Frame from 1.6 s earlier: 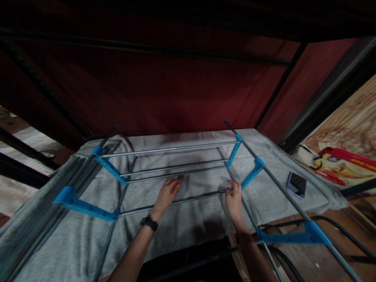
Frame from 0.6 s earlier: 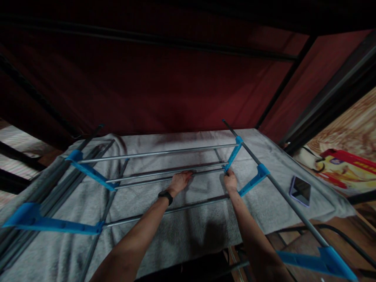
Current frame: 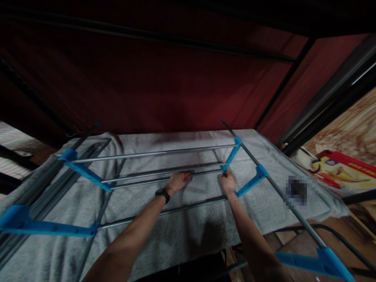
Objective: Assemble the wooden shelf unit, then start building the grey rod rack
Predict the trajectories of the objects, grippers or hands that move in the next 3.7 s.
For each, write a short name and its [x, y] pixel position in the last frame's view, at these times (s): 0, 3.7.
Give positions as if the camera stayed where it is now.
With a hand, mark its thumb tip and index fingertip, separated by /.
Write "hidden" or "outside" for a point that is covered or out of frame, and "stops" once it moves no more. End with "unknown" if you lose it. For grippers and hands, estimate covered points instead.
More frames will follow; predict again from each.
left hand: [189, 177]/[191, 176] [161, 178]/[164, 171]
right hand: [224, 177]/[225, 170] [226, 166]/[227, 160]

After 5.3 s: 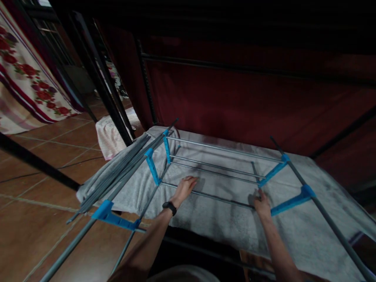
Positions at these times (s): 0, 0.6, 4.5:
left hand: [196, 183]/[199, 181] [182, 184]/[186, 184] unknown
right hand: [256, 197]/[258, 191] [227, 209]/[220, 206] [222, 210]/[217, 209]

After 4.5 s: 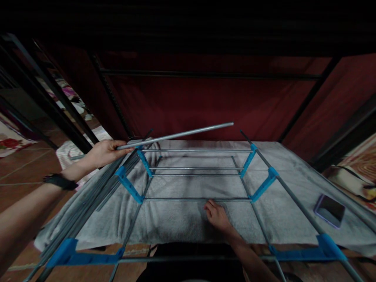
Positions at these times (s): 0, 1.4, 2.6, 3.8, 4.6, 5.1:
grey metal rod: hidden [196, 177] [205, 207] [199, 193] [185, 173] [185, 169]
right hand: [210, 211]/[205, 211] [209, 210]/[206, 210] [210, 212]/[205, 209] [247, 196]/[245, 195] [237, 176]/[235, 175] [249, 169]/[252, 165]

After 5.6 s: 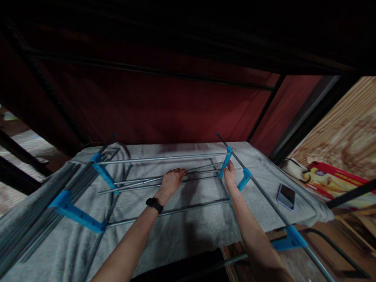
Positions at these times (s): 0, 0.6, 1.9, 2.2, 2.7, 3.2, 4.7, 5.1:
grey rod rack frame with blue connectors: [174, 210] [175, 211] [175, 210] [174, 210] [177, 213] [177, 213] [169, 217] [168, 215]
grey metal rod: [165, 178] [166, 175] [166, 175] [169, 173] [175, 175] [177, 175] [168, 176] [170, 172]
left hand: [184, 175]/[186, 172] [185, 173]/[186, 172] [185, 171]/[185, 170] [186, 172]/[186, 171] [186, 174]/[186, 174] [182, 177]/[185, 173] [104, 188]/[96, 186] [93, 175]/[107, 176]
right hand: [225, 168]/[227, 159] [224, 169]/[227, 160] [225, 170]/[227, 160] [225, 170]/[227, 161] [224, 171]/[227, 162] [224, 172]/[228, 163] [157, 178]/[152, 176] [160, 175]/[153, 173]

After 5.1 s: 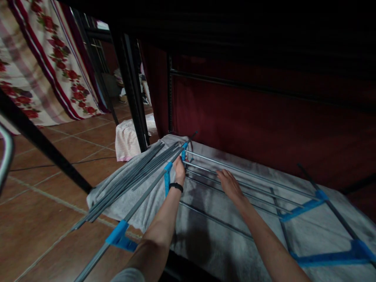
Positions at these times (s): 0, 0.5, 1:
right hand: [221, 178]/[214, 173] [220, 177]/[215, 173] [193, 165]/[189, 162]

